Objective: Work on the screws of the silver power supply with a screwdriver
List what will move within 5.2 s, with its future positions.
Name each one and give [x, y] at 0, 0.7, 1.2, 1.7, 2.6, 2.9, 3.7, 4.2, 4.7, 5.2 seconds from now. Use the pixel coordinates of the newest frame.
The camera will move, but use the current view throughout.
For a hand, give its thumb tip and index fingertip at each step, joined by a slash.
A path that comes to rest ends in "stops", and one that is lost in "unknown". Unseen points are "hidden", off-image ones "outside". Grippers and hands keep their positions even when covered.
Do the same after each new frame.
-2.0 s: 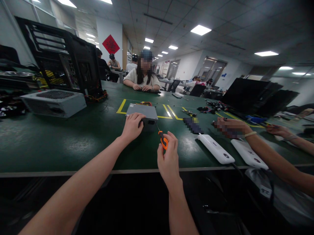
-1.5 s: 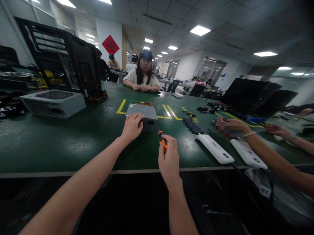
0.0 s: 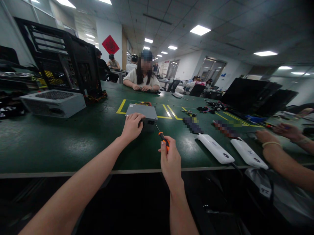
orange and black screwdriver: [162, 137] [162, 136] [153, 141] [167, 135] [155, 140] [161, 138] [159, 139] [159, 138] [159, 137] [161, 136]
right hand: [164, 143]/[163, 138] [165, 143]/[162, 139] [159, 143]/[158, 139] [168, 143]/[167, 137] [154, 142]/[150, 138] [160, 142]/[159, 139] [159, 142]/[158, 137] [158, 142]/[157, 136] [158, 142]/[158, 134] [160, 141]/[162, 134]

